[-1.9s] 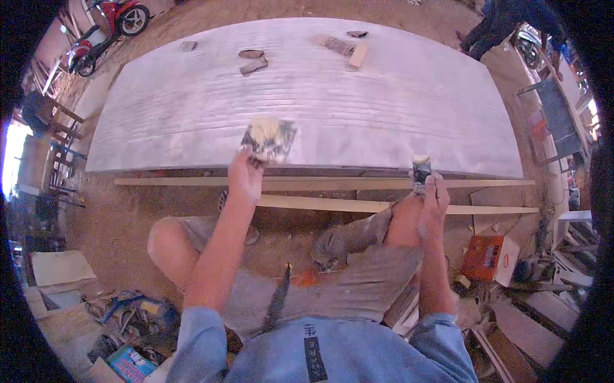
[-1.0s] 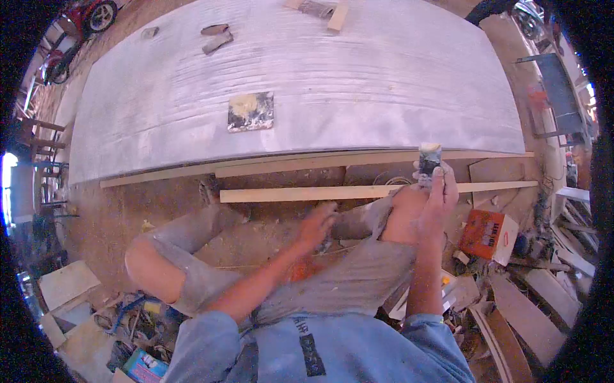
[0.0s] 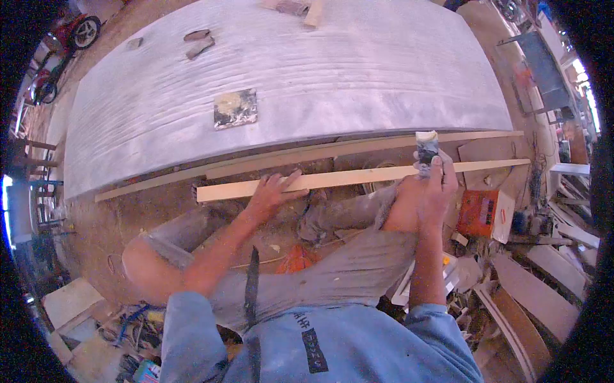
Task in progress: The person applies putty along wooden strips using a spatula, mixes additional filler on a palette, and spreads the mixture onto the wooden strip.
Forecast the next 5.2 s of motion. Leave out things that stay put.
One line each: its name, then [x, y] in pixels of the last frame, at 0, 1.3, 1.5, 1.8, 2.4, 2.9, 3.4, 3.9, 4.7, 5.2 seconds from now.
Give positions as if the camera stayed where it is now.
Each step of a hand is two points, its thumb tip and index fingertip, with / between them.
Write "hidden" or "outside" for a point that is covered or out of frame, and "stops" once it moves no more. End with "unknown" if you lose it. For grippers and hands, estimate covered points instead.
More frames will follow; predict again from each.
putty spatula: [427, 152] [336, 159] [333, 160] [329, 163] [328, 165] [321, 149] [300, 141] [134, 194] [285, 241] [349, 157]
long pale wooden strip: [360, 176] [309, 189] [314, 187] [375, 185] [377, 183] [305, 180] [297, 173] [367, 217] [331, 230] [358, 202]
left hand: [279, 195]/[304, 187] [247, 204]/[251, 183] [250, 205]/[251, 180] [240, 202]/[241, 180] [228, 196]/[231, 182] [221, 187]/[224, 176] [265, 233]/[262, 218] [306, 227]/[298, 188] [87, 213]/[104, 188] [58, 211]/[70, 188]
right hand: [429, 163]/[430, 154] [343, 168]/[345, 163] [337, 175]/[338, 169] [338, 174]/[341, 167] [340, 176]/[342, 171] [332, 159]/[334, 150] [314, 157]/[316, 153] [164, 215]/[156, 188] [317, 253]/[309, 228] [363, 175]/[363, 167]

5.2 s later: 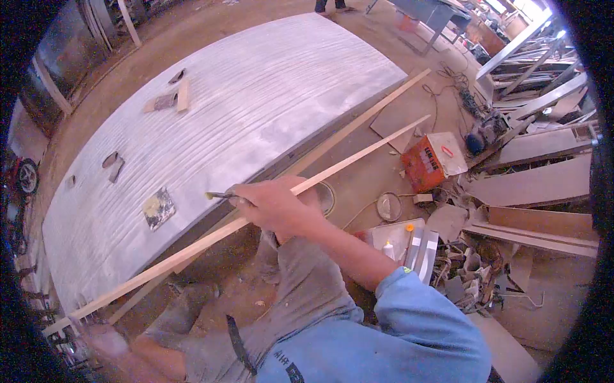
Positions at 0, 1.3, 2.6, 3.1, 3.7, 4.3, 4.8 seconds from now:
putty spatula: [222, 196] [234, 222] [318, 135] [310, 135] [301, 133] [301, 131] [293, 130]
long pale wooden strip: [240, 223] [231, 247] [256, 207] [319, 133] [271, 194] [271, 198] [273, 202]
left hand: [71, 319]/[74, 304] [130, 311]/[135, 305] [206, 240]/[207, 239] [209, 236]/[201, 230] [210, 248]/[204, 239] stops
right hand: [237, 203]/[239, 197] [240, 222]/[238, 217] [318, 144]/[324, 144] [309, 144]/[313, 147] [301, 141]/[306, 144] [300, 139]/[303, 146] [293, 137]/[295, 141]

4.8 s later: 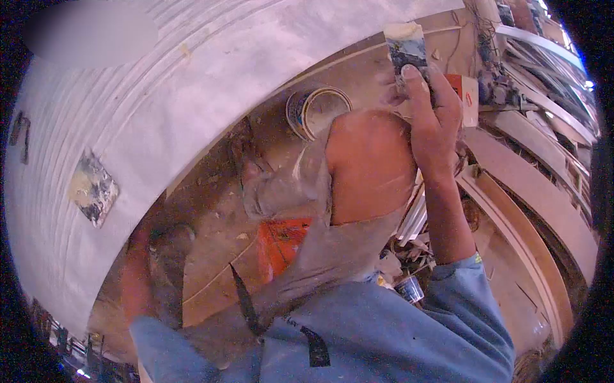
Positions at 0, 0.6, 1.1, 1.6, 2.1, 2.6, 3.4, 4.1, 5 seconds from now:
putty spatula: [408, 54] [427, 72] [423, 67] [422, 66] [421, 62] [423, 59] [419, 54] stops
long pale wooden strip: [259, 105] [272, 98] [275, 99] [241, 127] [216, 154] [224, 149] [222, 150] hidden hidden
left hand: [174, 185]/[167, 170] [175, 191]/[167, 175] [179, 187]/[172, 172] [184, 189]/[175, 175] [178, 184]/[169, 175] [171, 182]/[163, 179] [182, 208]/[168, 206] [179, 213]/[157, 212] unknown
right hand: [409, 71]/[400, 75] [432, 94]/[419, 90] [424, 90]/[416, 85] [422, 88]/[414, 88] [422, 83]/[418, 81] [419, 92]/[420, 81] [423, 79]/[421, 68] [424, 83]/[421, 66] [414, 82]/[414, 69]

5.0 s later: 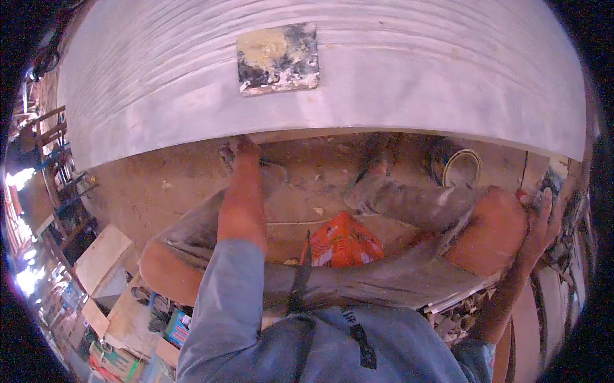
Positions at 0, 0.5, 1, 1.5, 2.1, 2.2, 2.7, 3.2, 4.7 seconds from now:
putty spatula: [553, 180] [552, 179] [553, 180] [552, 179] [554, 200] [552, 202] [550, 216] [438, 183] [374, 253]
long tan wooden strip: hidden hidden [329, 131] [361, 129] [402, 135] [404, 135] [414, 154] [493, 224] [217, 337]
right hand: [544, 196]/[546, 188] [548, 192]/[543, 188] [546, 193]/[544, 186] [550, 191]/[544, 186] [549, 212]/[544, 202] [548, 214]/[543, 205] [544, 228]/[542, 220] [450, 200]/[449, 182] [411, 290]/[403, 262]

